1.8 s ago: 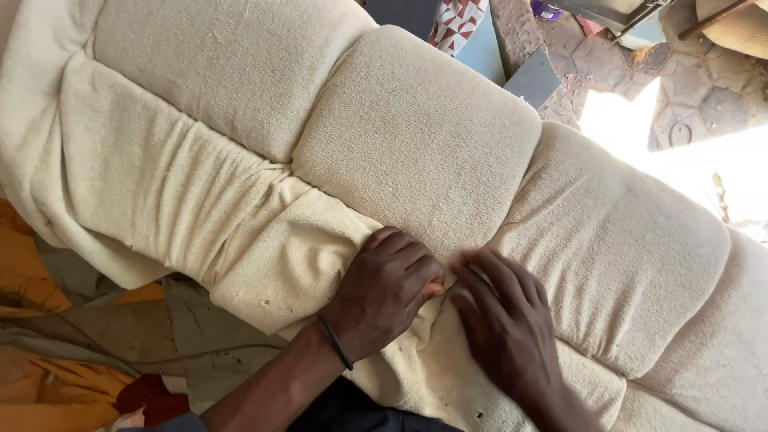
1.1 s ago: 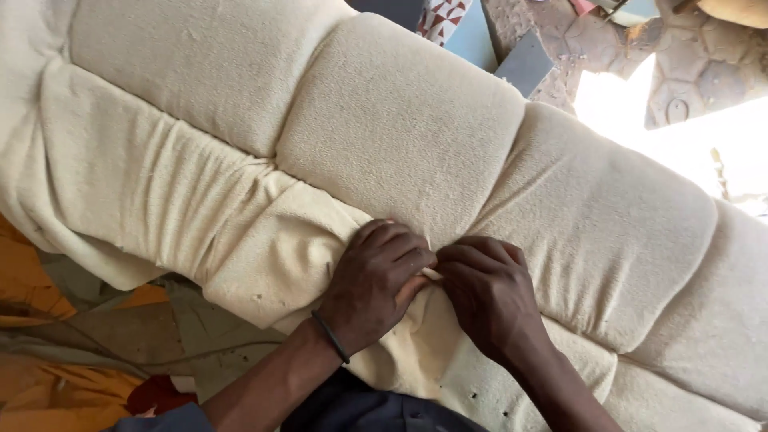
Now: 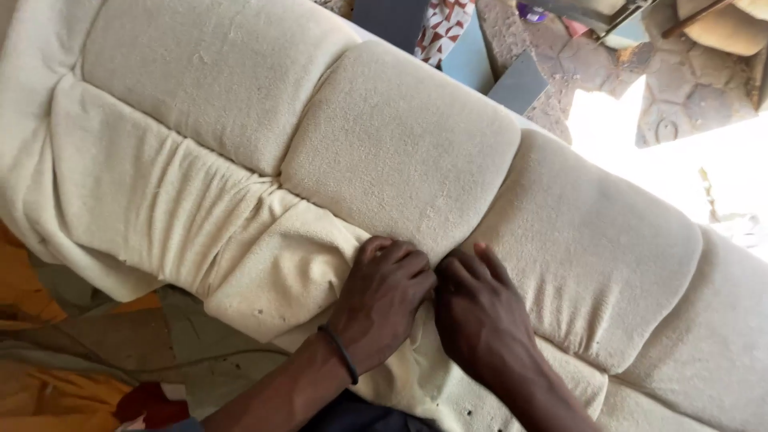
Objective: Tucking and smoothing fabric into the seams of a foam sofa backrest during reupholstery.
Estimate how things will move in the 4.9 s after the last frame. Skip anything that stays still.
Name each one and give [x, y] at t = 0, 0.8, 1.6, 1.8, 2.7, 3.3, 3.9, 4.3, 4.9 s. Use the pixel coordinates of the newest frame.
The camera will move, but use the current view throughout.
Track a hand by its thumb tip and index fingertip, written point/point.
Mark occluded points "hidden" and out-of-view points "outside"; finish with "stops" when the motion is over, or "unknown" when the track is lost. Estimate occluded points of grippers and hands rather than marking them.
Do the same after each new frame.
cream upholstery fabric cover: [374, 194] [376, 201] [379, 203] [375, 204] [376, 194] [384, 195] [384, 198] [370, 214] [387, 213]
left hand: [424, 293]/[427, 295] [425, 301]/[423, 295] [420, 335]/[418, 337] [424, 339]/[412, 341] [398, 290]/[417, 263] [357, 262]/[363, 232] [335, 232]/[316, 225] [470, 361]/[476, 330] [612, 262]/[611, 216]
right hand: [439, 294]/[441, 303] [420, 323]/[429, 300] [440, 332]/[435, 322] [415, 327]/[429, 339] [415, 326]/[422, 256] [387, 279]/[378, 231] [386, 317]/[412, 263] [542, 363]/[543, 341] [629, 222]/[623, 189]

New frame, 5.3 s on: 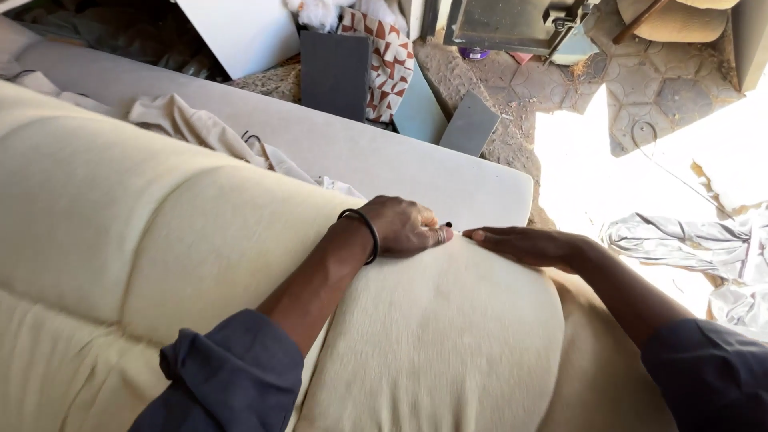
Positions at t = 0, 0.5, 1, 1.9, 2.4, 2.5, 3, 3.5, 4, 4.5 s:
cream upholstery fabric cover: [246, 294] [257, 285] [246, 303] [212, 318] [199, 328] [195, 334] [197, 335] [225, 339] [214, 338] [224, 334]
left hand: [455, 235]/[436, 235] [458, 235]/[439, 236] [441, 214]/[430, 230] [373, 351]/[370, 305] [359, 341]/[358, 345] [355, 343]/[353, 345] [301, 330]/[309, 335] [332, 429]/[333, 405] outside/[322, 430] outside
right hand: [460, 231]/[451, 236] [453, 236]/[438, 239] [455, 251]/[447, 249] [384, 280]/[358, 237] [374, 281]/[349, 234] [403, 259]/[372, 212] [340, 371]/[327, 334] [346, 396]/[312, 348] outside/[334, 371] [337, 426]/[336, 422]

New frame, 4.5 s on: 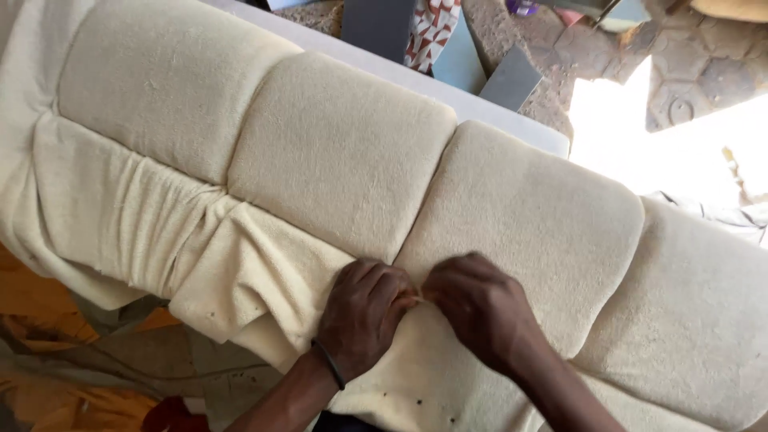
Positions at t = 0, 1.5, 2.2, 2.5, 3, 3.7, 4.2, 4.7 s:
cream upholstery fabric cover: [330, 198] [324, 205] [328, 206] [327, 202] [329, 203] [331, 205] [353, 166] [345, 197]
left hand: [414, 293]/[406, 296] [392, 328]/[379, 331] [404, 340]/[411, 307] [419, 329]/[426, 289] [425, 325]/[426, 290] [568, 244]/[588, 210] [612, 177]/[594, 184] [639, 182]/[592, 190]
right hand: [429, 290]/[424, 289] [404, 242]/[405, 256] [438, 337]/[425, 319] [419, 335]/[424, 305] [424, 333]/[437, 302] [585, 359]/[619, 319] [571, 338]/[550, 336] [559, 349]/[551, 348]

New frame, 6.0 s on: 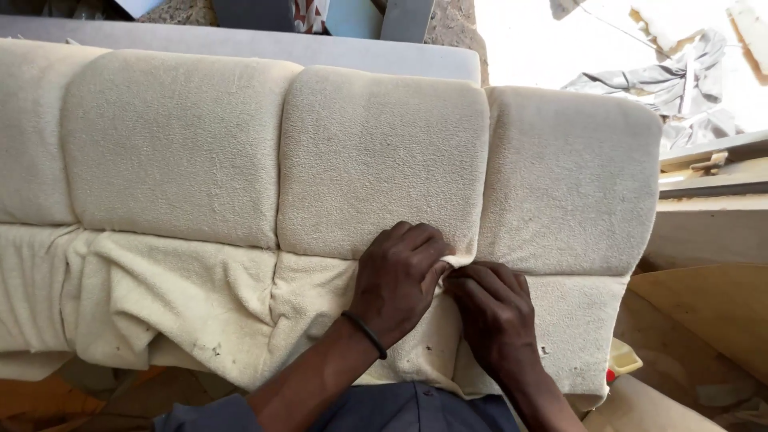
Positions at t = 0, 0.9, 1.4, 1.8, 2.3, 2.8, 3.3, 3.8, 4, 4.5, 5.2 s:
cream upholstery fabric cover: [186, 210] [190, 216] [188, 211] [196, 207] [191, 213] [187, 208] [180, 203] [183, 210] [184, 216] [195, 237] [195, 245]
left hand: [446, 263]/[451, 256] [445, 312]/[452, 287] [425, 290]/[418, 300] [450, 300]/[465, 267] [461, 304]/[465, 270] [451, 308]/[458, 269] [444, 306]/[453, 260] [440, 300]/[450, 265] [431, 314]/[423, 294] [396, 284]/[399, 283] [400, 282]/[392, 281]
right hand: [459, 287]/[449, 285] [472, 294]/[455, 284] [472, 299]/[472, 283] [474, 288]/[488, 260] [471, 283]/[468, 265] [466, 303]/[469, 260] [460, 289]/[463, 255] [449, 294]/[448, 262] [445, 288]/[431, 263] [422, 296]/[420, 255] [396, 301]/[406, 246]

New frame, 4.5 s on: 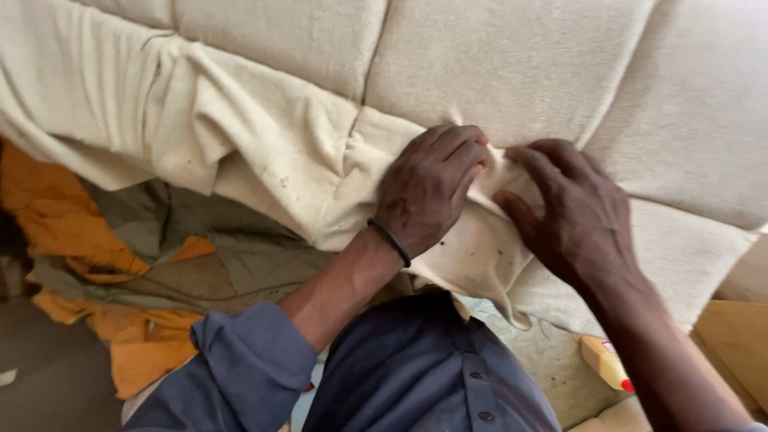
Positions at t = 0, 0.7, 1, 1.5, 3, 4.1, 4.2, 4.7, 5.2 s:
cream upholstery fabric cover: [288, 54] [284, 66] [283, 56] [288, 39] [280, 38] [483, 8] [477, 10] [583, 74] [548, 104]
left hand: [480, 166]/[484, 166] [484, 166]/[476, 163] [481, 166]/[489, 131] [467, 160]/[477, 153] [478, 176]/[474, 142] outside/[765, 51] outside outside outside/[765, 201]
right hand: [499, 194]/[510, 150] [470, 191]/[494, 141] [446, 211]/[494, 140] [466, 210]/[485, 151] [489, 236]/[530, 158] outside outside outside [733, 230]/[717, 218]

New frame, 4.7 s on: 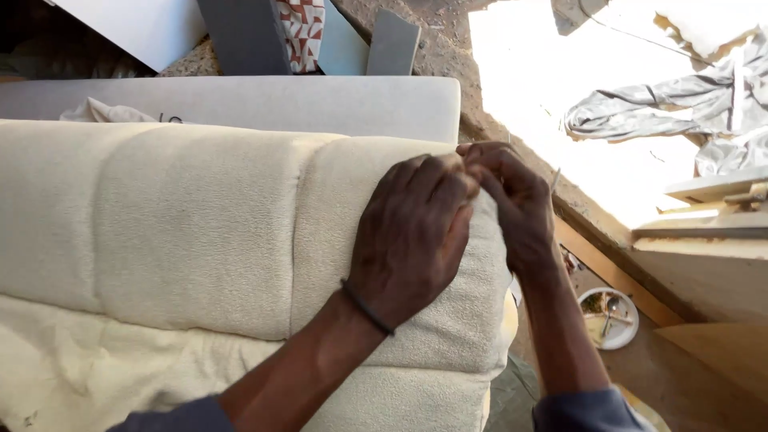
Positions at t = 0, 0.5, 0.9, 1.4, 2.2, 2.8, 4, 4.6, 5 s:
cream upholstery fabric cover: [204, 294] [208, 311] [206, 317] [206, 325] [189, 317] [188, 309] [206, 291] [201, 298] [190, 305]
left hand: [470, 204]/[472, 190] [470, 344]/[473, 343] [468, 346]/[469, 351] [474, 345]/[476, 347] [425, 412]/[418, 376] [324, 397]/[329, 385] [335, 367]/[332, 364] [323, 389]/[320, 388] [286, 396]/[299, 388]
right hand: [470, 171]/[466, 176] [494, 356]/[481, 342] outside/[465, 416] outside [453, 431]/[447, 426] [365, 380]/[367, 363] [395, 155]/[389, 151] [308, 212]/[326, 213] [304, 226]/[323, 244]

